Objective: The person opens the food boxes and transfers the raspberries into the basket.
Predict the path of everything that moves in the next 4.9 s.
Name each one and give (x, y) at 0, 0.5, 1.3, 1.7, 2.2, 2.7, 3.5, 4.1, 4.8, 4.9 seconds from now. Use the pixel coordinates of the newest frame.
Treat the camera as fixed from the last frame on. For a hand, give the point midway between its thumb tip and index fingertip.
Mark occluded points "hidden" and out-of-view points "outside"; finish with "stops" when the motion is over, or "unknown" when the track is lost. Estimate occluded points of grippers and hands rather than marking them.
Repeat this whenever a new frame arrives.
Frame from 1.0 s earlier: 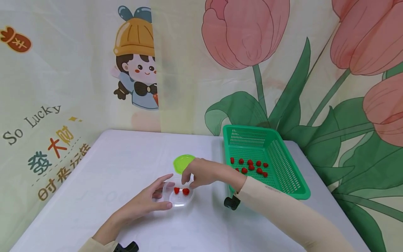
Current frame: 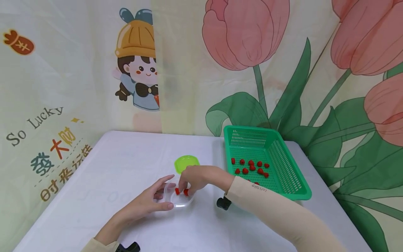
red raspberry: (186, 193) (187, 195) (186, 200) (187, 199) (187, 191) (200, 177) (249, 172) (264, 181) stops
right hand: (175, 192) (175, 193) (175, 197) (176, 198) (177, 189) (190, 176) (238, 170) (252, 178) (251, 182) (251, 181)

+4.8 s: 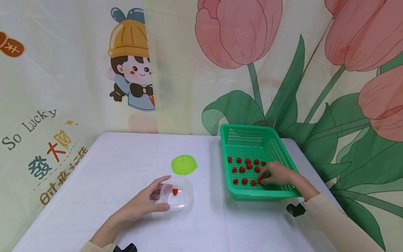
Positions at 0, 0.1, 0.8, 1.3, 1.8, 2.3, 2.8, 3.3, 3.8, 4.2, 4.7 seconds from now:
right hand: (248, 180) (248, 179) (224, 170) (190, 175) (170, 188) (163, 191) (162, 193) (163, 194) (163, 194) (165, 194) (163, 198)

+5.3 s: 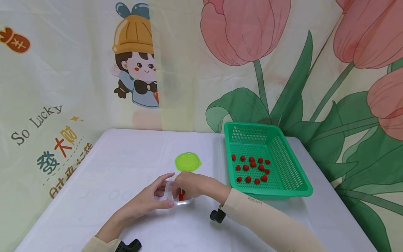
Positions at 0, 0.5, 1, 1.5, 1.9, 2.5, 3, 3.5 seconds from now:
red raspberry: (181, 197) (180, 197) (183, 191) (202, 178) (234, 168) (267, 172) (272, 176) (271, 180)
right hand: (169, 197) (170, 197) (173, 192) (192, 179) (222, 170) (254, 171) (259, 176) (258, 179)

